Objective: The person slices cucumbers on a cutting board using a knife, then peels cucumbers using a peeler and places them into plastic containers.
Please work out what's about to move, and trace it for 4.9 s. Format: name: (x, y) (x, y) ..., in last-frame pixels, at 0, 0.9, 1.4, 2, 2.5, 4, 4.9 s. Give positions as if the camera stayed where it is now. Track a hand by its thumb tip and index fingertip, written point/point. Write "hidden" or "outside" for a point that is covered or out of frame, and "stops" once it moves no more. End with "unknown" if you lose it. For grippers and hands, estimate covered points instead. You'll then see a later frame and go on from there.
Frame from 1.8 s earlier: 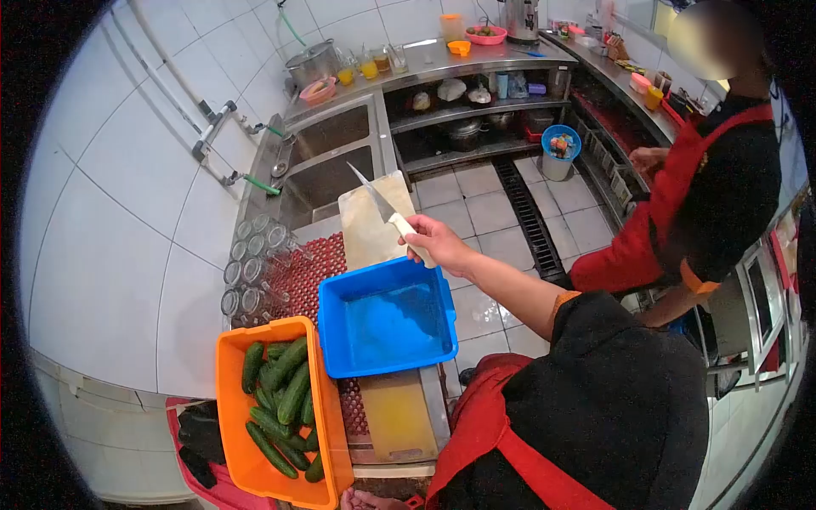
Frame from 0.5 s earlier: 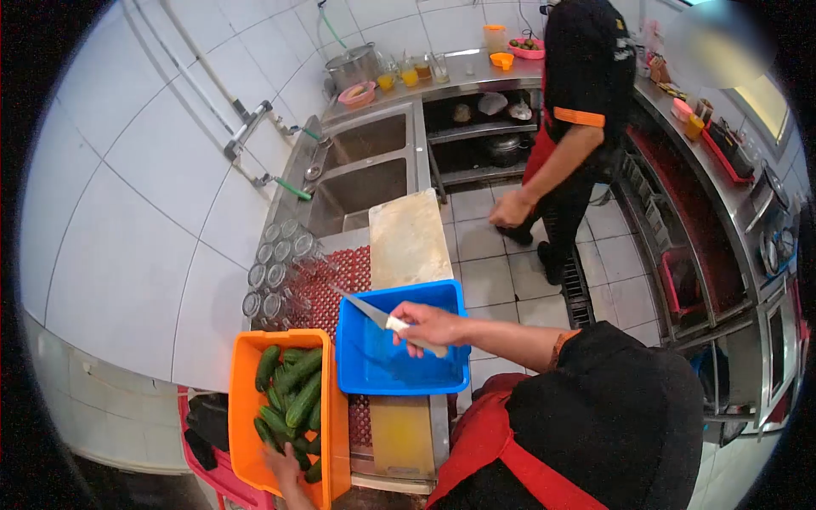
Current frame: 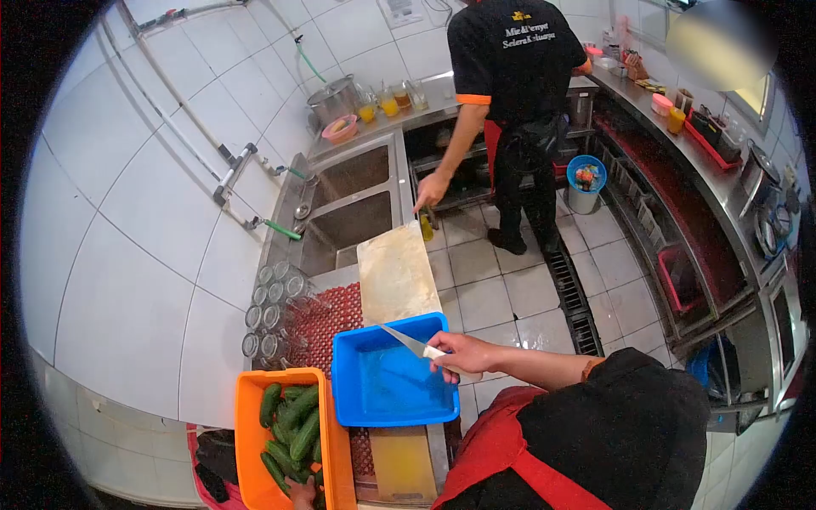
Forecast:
white-handled knife: (427, 351) (428, 320) (427, 323) (421, 321) (409, 372) (407, 446) (426, 446)
long green cucumber: hidden hidden hidden outside (384, 466) (395, 469) (386, 479)
left hand: (308, 475)/(289, 473) (298, 462)/(280, 462) (283, 450)/(265, 453) outside (394, 460)/(367, 458) (404, 470)/(385, 456) (400, 482)/(377, 472)
right hand: (434, 362)/(428, 353) (434, 330)/(430, 324) (434, 335)/(429, 327) (423, 325)/(421, 327) (393, 362)/(419, 380) (424, 451)/(419, 443) (437, 452)/(441, 441)

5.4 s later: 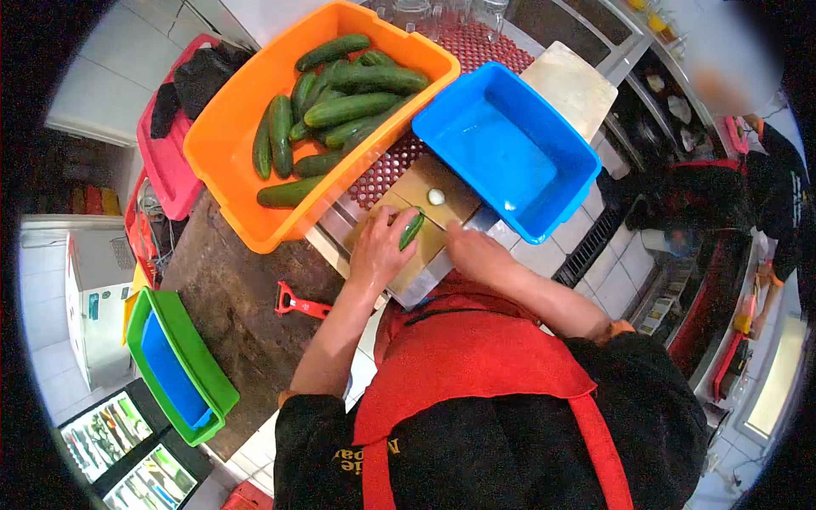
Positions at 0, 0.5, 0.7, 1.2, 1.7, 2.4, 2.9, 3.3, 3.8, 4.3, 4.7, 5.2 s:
white-handled knife: (441, 226) (488, 258) (487, 254) (468, 246) (445, 253) (432, 257) (447, 256) (462, 252) (436, 259) (445, 258) (447, 261) (434, 264)
blue plastic tub: (173, 374) (173, 374) (173, 374) (173, 374) (173, 374) (118, 459) (113, 443) (147, 412) (106, 367) (205, 265) stops
long green cucumber: (404, 236) (372, 241) (308, 162) (191, 260) (178, 393) (86, 414) (78, 421) (139, 468) (111, 446) (210, 357) (168, 358) hidden
left hand: (414, 242)/(414, 211) (380, 221)/(343, 177) (236, 183)/(216, 163) (203, 310)/(228, 256) (182, 384)/(190, 388) (109, 422)/(97, 435) (102, 430)/(87, 435) (130, 447)/(140, 448) (104, 421)/(106, 423) (204, 337)/(211, 336) (177, 359)/(171, 362) (314, 138)/(310, 98)
right hand: (453, 245)/(457, 236) (494, 274)/(503, 269) (491, 273)/(501, 265) (479, 263)/(491, 267) (457, 270)/(468, 269) (443, 278)/(454, 277) (462, 279)/(474, 278) (477, 279)/(482, 277) (447, 277)/(457, 277) (457, 277)/(466, 273) (458, 280)/(465, 269) (443, 280)/(448, 266)

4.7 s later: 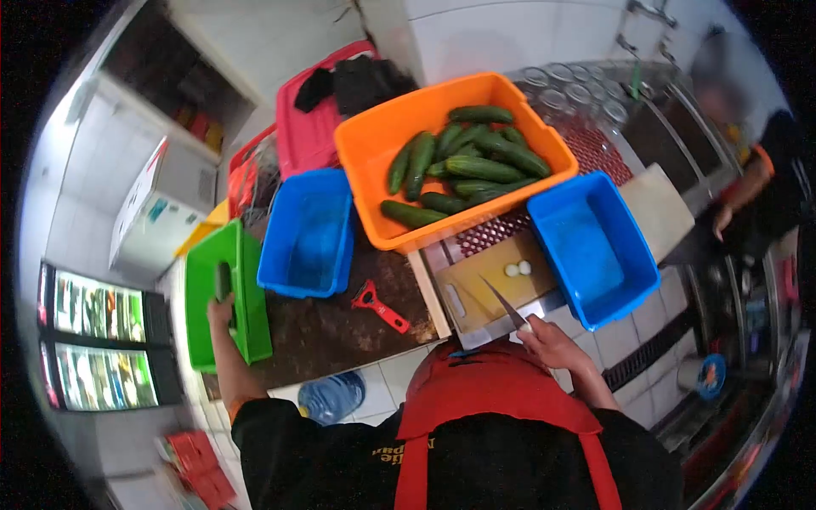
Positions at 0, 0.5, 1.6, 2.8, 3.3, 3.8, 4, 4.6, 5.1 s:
white-handled knife: (516, 319) (505, 317) (527, 301) (532, 318) (512, 300) (536, 337) (528, 339) (509, 320) (519, 307)
long green cucumber: (223, 288) hidden hidden hidden hidden hidden hidden (236, 310) (236, 310)
green cucumber: (483, 168) (483, 168) (488, 281) (479, 289) (484, 293) (319, 269) (212, 279) hidden hidden
green cucumber: (412, 214) (412, 214) (412, 214) (412, 214) (412, 214) (412, 214) (412, 214) (426, 216) (467, 267)
left hand: (232, 293)/(223, 293) (452, 180)/(461, 148) (484, 293)/(496, 266) (474, 304)/(482, 278) (489, 300)/(499, 277) (338, 262)/(310, 237) (219, 279)/(203, 263) (414, 211)/(419, 199) (462, 291)/(458, 248)
right hand: (520, 336)/(527, 331) (508, 332)/(515, 324) (528, 318)/(537, 314) (533, 338)/(542, 334) (520, 316)/(523, 313) (544, 355)/(549, 349) (535, 354)/(543, 348) (515, 338)/(524, 331) (523, 325)/(532, 320)

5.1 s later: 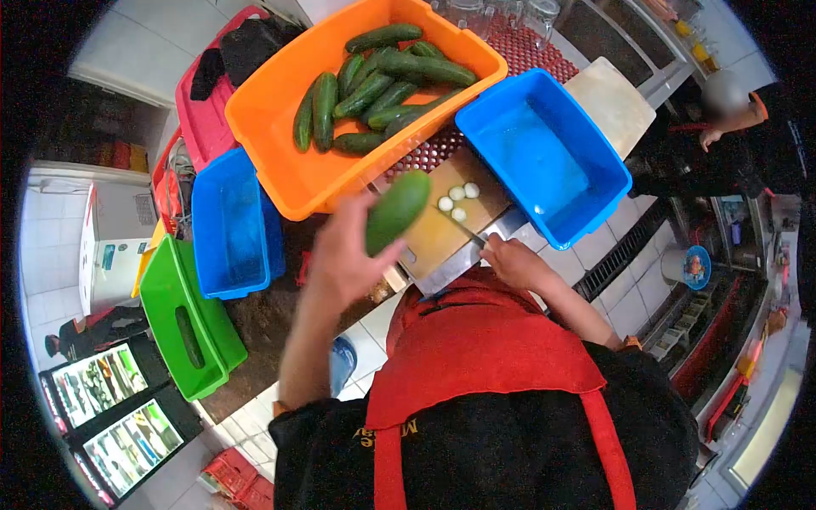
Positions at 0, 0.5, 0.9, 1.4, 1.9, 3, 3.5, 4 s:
green cucumber: (396, 212) (434, 237) (433, 237) (406, 227) (416, 234) (166, 258) hidden hidden
green cucumber: (363, 96) (363, 96) (363, 96) (363, 96) (363, 96) (363, 96) (359, 80) (397, 187)
left hand: (395, 244)/(375, 195) (439, 249)/(438, 218) (437, 248)/(435, 217) (404, 252)/(391, 218) (416, 251)/(419, 217) (176, 251)/(157, 245) (349, 100)/(341, 81) (404, 203)/(381, 171)

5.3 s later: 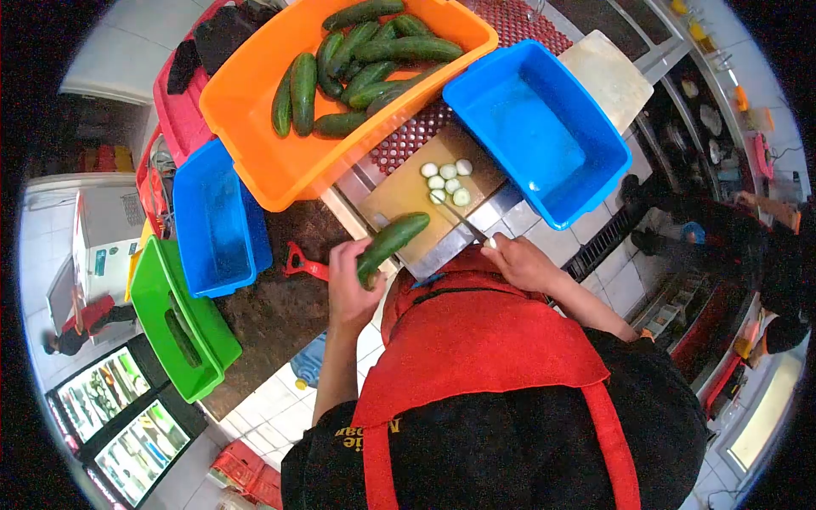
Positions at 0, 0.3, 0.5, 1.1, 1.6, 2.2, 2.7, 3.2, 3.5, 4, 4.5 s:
white-handled knife: (477, 232) (458, 222) (457, 226) (490, 244) (453, 220) (460, 224) (449, 215) (439, 215) (476, 246) (463, 224) (425, 210)
green cucumber: (390, 244) (412, 229) (414, 227) (231, 298) (161, 382) hidden hidden hidden hidden hidden hidden
green cucumber: (303, 93) (303, 93) (303, 93) (303, 93) (303, 93) (272, 61) (415, 221) (417, 218) (394, 214) (397, 212) (401, 216)
left hand: (378, 265)/(362, 240) (421, 245)/(419, 216) (423, 235)/(420, 207) (269, 281)/(241, 261) (209, 170)/(195, 151) (281, 62)/(257, 36) (421, 239)/(413, 206) (422, 235)/(418, 202) (408, 228)/(387, 188) (402, 231)/(396, 197) (402, 231)/(400, 198)
right hand: (485, 252)/(496, 248) (465, 239)/(479, 235) (468, 244)/(481, 238) (506, 268)/(507, 266) (466, 236)/(471, 233) (473, 245)/(476, 236) (460, 235)/(470, 223) (449, 233)/(457, 229) (483, 265)/(498, 258) (468, 240)/(481, 232) (437, 224)/(444, 218)

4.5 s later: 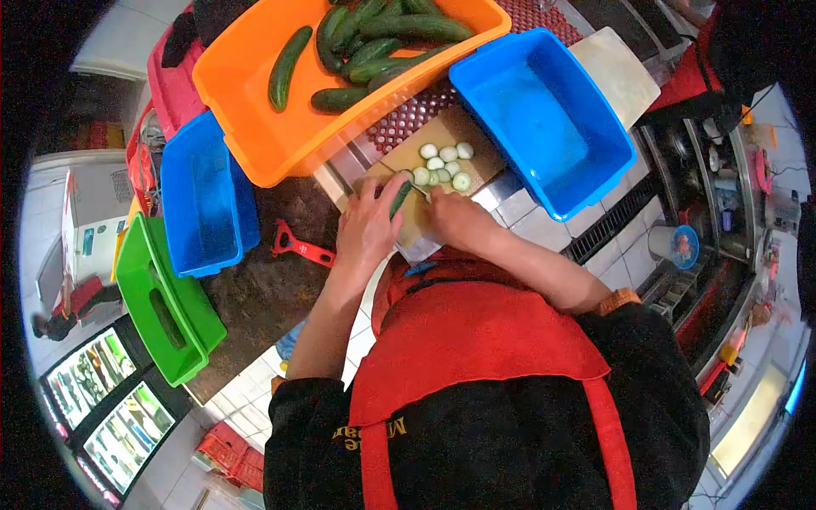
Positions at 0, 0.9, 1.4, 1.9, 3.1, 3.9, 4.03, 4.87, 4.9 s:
white-handled knife: (422, 193) (443, 214) (463, 203) (443, 202) (463, 213) (447, 211) (442, 217) (480, 239) (481, 240)
green cucumber: (338, 98) (338, 98) (271, 85) (407, 207) (397, 222) (391, 206) (396, 208) (290, 243) (242, 258)
left hand: (397, 213)/(398, 178) (276, 107)/(270, 75) (276, 97)/(255, 52) (413, 221)/(408, 189) (401, 245)/(397, 214) (396, 219)/(384, 189) (401, 222)/(391, 192) (299, 269)/(268, 240) (260, 279)/(226, 255)
right hand: (434, 208)/(441, 202) (454, 233)/(463, 223) (471, 221)/(480, 217) (454, 220)/(466, 214) (468, 231)/(480, 229) (453, 228)/(468, 222) (450, 231)/(466, 226) (486, 256)/(497, 248) (486, 257)/(497, 249)

